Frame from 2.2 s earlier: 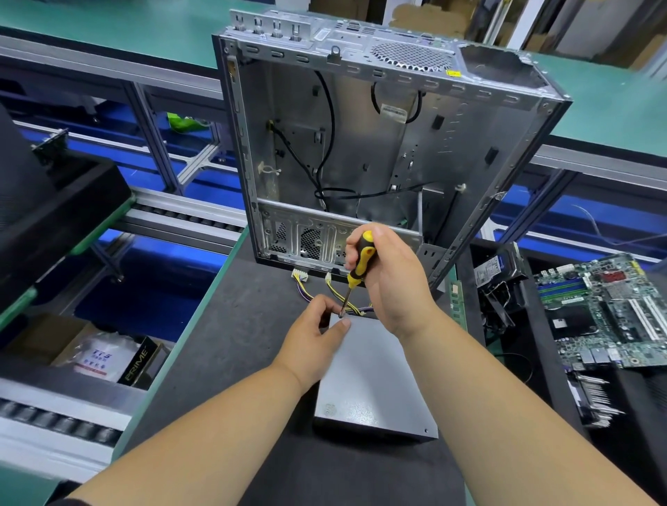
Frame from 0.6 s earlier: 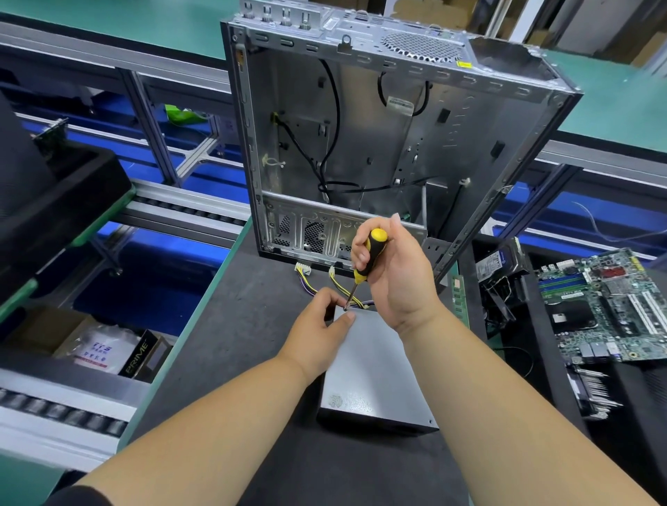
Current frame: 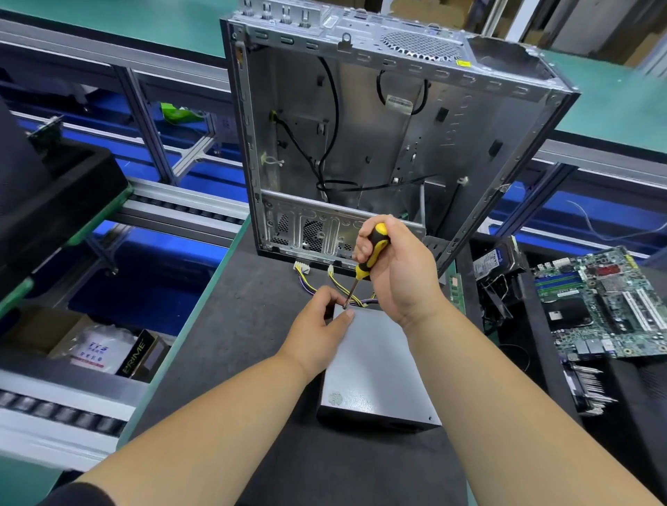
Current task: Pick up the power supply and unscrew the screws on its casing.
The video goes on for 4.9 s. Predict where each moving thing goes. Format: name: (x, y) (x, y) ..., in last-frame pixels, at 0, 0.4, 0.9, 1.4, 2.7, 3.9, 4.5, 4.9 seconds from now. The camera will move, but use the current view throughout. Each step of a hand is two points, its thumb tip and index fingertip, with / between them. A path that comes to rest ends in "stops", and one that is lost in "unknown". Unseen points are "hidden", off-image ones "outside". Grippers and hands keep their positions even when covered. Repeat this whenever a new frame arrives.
power supply unit: (377, 376) (378, 375) (376, 375) (371, 373) (366, 373) (367, 372) (371, 373) (364, 372)
right hand: (379, 224)/(360, 236) (367, 226)/(367, 240) (365, 218)/(354, 234) (375, 208)/(348, 234) (382, 220)/(349, 235) (382, 212)/(349, 241) (389, 214)/(363, 234) (370, 218)/(359, 238)

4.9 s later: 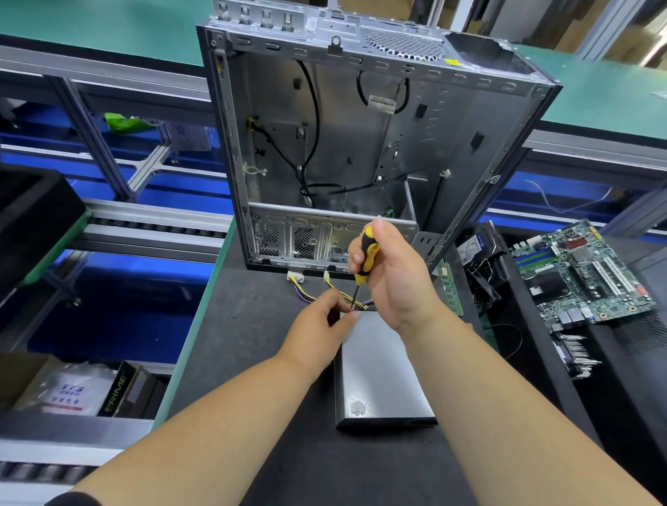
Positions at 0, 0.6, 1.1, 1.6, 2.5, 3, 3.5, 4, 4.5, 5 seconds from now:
yellow and black screwdriver: (363, 272) (367, 271) (366, 273) (367, 279) (371, 275) (376, 274) (431, 263) (565, 304) (644, 382) (612, 419)
power supply unit: (381, 376) (381, 376) (381, 375) (387, 376) (394, 374) (396, 374) (398, 380) stops
left hand: (356, 310)/(344, 319) (358, 311)/(345, 318) (358, 318)/(347, 315) (354, 311)/(351, 314) (355, 313)/(350, 315) (356, 309)/(354, 311) (358, 280)/(362, 282) (456, 305)/(472, 303) (560, 379)/(573, 382) (553, 382)/(566, 383)
right hand: (373, 223)/(364, 244) (376, 224)/(369, 242) (393, 230)/(363, 241) (360, 253)/(370, 245) (354, 253)/(363, 229) (365, 250)/(368, 223) (439, 242)/(451, 248) (557, 302)/(554, 310) (625, 398)/(627, 391) (594, 424)/(611, 424)

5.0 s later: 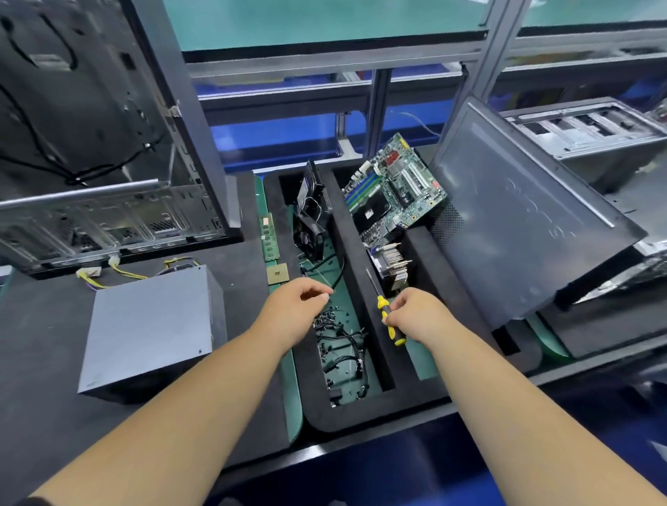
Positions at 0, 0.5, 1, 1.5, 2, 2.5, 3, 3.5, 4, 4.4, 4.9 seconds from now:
yellow and black screwdriver: (385, 308) (384, 310) (385, 322) (377, 310) stops
left hand: (324, 292)/(334, 289) (317, 294)/(328, 292) (256, 299)/(266, 294) (108, 307)/(109, 286) (126, 314)/(148, 334) (131, 321)/(148, 333) (128, 320)/(142, 335) (128, 315)/(138, 338) (133, 317)/(143, 333) (130, 314)/(142, 332) (127, 307)/(144, 323)
right hand: (385, 317)/(394, 312) (379, 323)/(394, 316) (364, 298)/(383, 295) (241, 283)/(254, 300) (192, 294)/(221, 309) (193, 297)/(212, 319) (192, 296)/(208, 319) (183, 301)/(196, 320) (185, 296)/(187, 318) (179, 300)/(189, 318) (185, 292)/(188, 309)

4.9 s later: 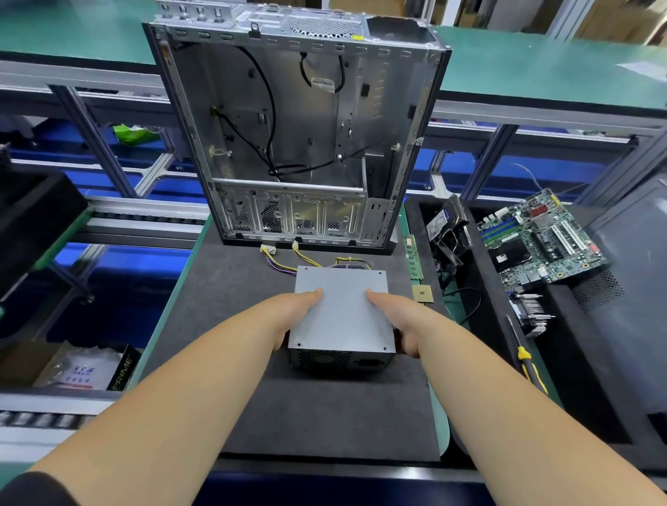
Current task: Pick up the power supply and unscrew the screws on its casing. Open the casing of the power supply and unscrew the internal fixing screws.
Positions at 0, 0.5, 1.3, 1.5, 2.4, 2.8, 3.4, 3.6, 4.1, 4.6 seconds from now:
gray metal power supply cover: (342, 308) (343, 303) (343, 277) (335, 262) (233, 267) (222, 286) (221, 269) (218, 273) stops
left hand: (322, 290)/(325, 307) (320, 289)/(321, 303) (313, 266)/(310, 287) (299, 255)/(297, 270) (187, 269)/(203, 274) (157, 258)/(186, 285) (164, 265)/(170, 272) (167, 261)/(163, 249) (252, 267)/(260, 256) (364, 287)/(379, 285)
right hand: (366, 291)/(361, 305) (367, 287)/(366, 304) (371, 261)/(377, 293) (365, 244)/(370, 275) (240, 303)/(239, 244) (223, 350)/(211, 287) (208, 308)/(198, 262) (188, 305)/(203, 265) (337, 269)/(337, 263) (455, 289)/(452, 285)

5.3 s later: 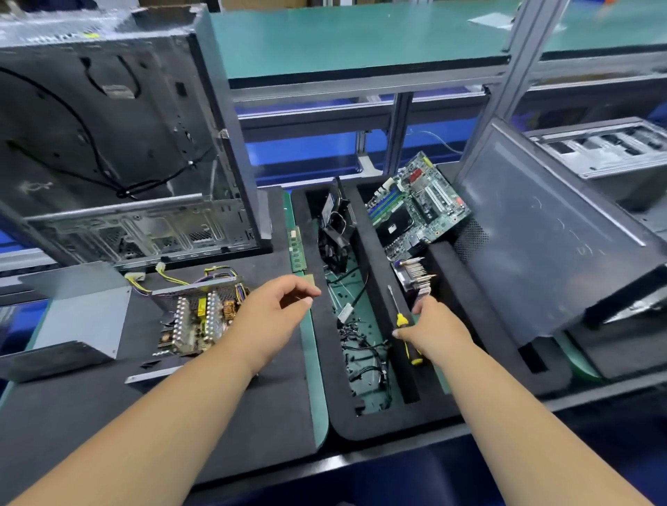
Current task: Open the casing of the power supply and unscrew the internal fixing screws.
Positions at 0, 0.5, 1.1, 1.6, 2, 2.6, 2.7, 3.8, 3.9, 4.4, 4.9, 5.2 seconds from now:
yellow and black screwdriver: (403, 324) (375, 295) (318, 272) (288, 258) (264, 252) (220, 261) (217, 257) (283, 296) (279, 303) (270, 309) (279, 288) (237, 267)
power supply unit: (198, 326) (198, 326) (209, 331) (184, 331) (193, 315) (203, 297) (203, 295) (182, 348) (183, 351) (186, 352) (191, 335) (192, 326)
left hand: (307, 298)/(318, 294) (263, 313)/(271, 303) (213, 365)/(210, 360) (193, 303)/(186, 310) (186, 280)/(183, 283) (163, 259)/(178, 255) (176, 259)/(180, 250) (188, 320)/(176, 315) (191, 324)/(176, 319) (184, 322)/(178, 318) (197, 301)/(186, 299) (198, 292)/(188, 290)
right hand: (395, 332)/(417, 315) (376, 299)/(386, 295) (321, 269)/(332, 267) (297, 255)/(309, 256) (279, 247)/(290, 249) (239, 255)/(229, 250) (234, 257)/(228, 250) (257, 280)/(264, 282) (248, 287)/(256, 293) (240, 296)/(251, 294) (242, 281)/(252, 276) (238, 282)/(245, 279)

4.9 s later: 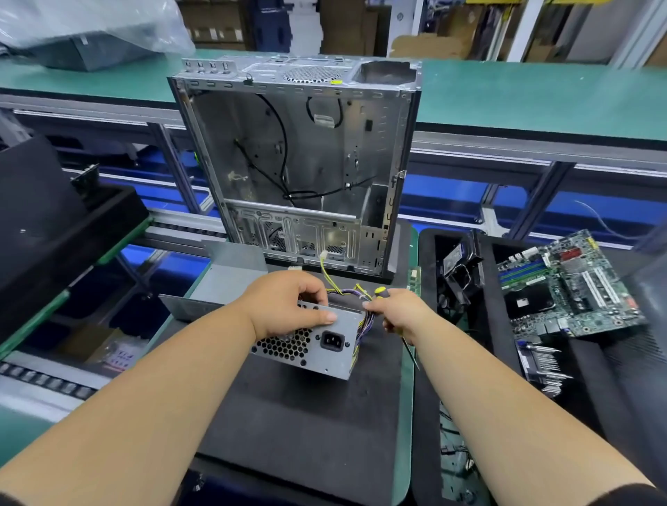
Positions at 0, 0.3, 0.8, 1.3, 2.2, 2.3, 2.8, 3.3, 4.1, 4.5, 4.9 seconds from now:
yellow and black screwdriver: (396, 326) (369, 293) (398, 268) (380, 241) (358, 239) (358, 236) (356, 243) stops
power supply unit: (313, 339) (313, 331) (320, 310) stops
left hand: (337, 315)/(325, 308) (336, 307)/(329, 302) (345, 285)/(349, 275) (351, 296)/(361, 280) (360, 293)/(355, 284) (365, 293)/(355, 288) (360, 293)/(360, 286) (362, 294)/(360, 287) (357, 288)/(362, 279) (356, 293)/(355, 284) (356, 294)/(354, 285)
right hand: (362, 305)/(373, 304) (361, 306)/(370, 306) (387, 256)/(378, 252) (390, 208)/(376, 208) (360, 204)/(353, 220) (360, 204)/(358, 221) (360, 199)/(347, 216) (374, 187)/(364, 211) (376, 189)/(373, 209) (384, 186)/(360, 217) (371, 192)/(360, 210)

